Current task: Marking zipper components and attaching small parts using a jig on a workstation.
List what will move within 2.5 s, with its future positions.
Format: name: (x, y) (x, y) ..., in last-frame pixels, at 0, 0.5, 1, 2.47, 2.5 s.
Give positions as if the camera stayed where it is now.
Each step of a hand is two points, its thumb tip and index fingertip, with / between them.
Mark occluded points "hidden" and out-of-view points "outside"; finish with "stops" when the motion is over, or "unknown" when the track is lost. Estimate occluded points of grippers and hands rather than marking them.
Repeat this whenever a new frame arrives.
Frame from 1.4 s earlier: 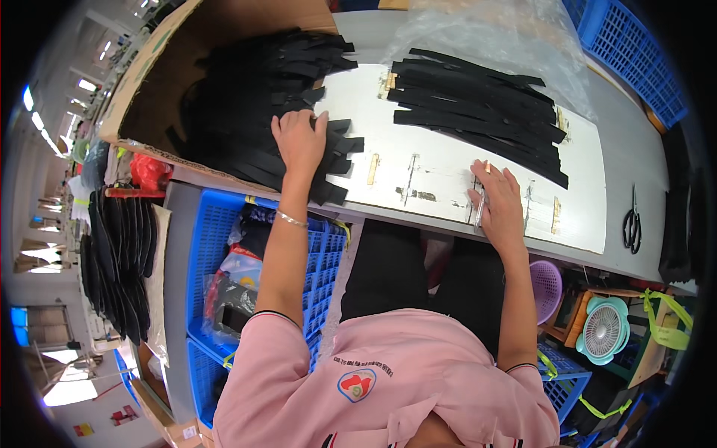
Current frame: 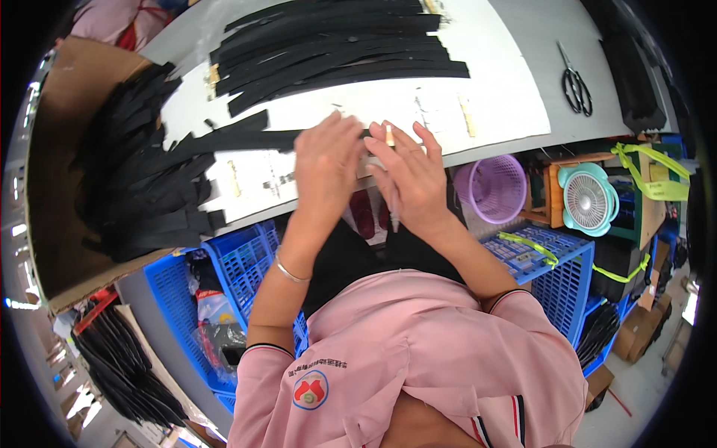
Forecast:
black zipper strip: (280, 140) (352, 132) (342, 145) (332, 147) (334, 147)
clear marking pen: (393, 185) (467, 165) (477, 158) (307, 141) (308, 142)
left hand: (352, 142)/(354, 123) (356, 177)/(330, 135) (310, 197)/(271, 166) stops
right hand: (374, 165)/(376, 137) (445, 150)/(449, 123) (456, 142)/(455, 118) (283, 162)/(289, 158) (283, 164)/(288, 159)

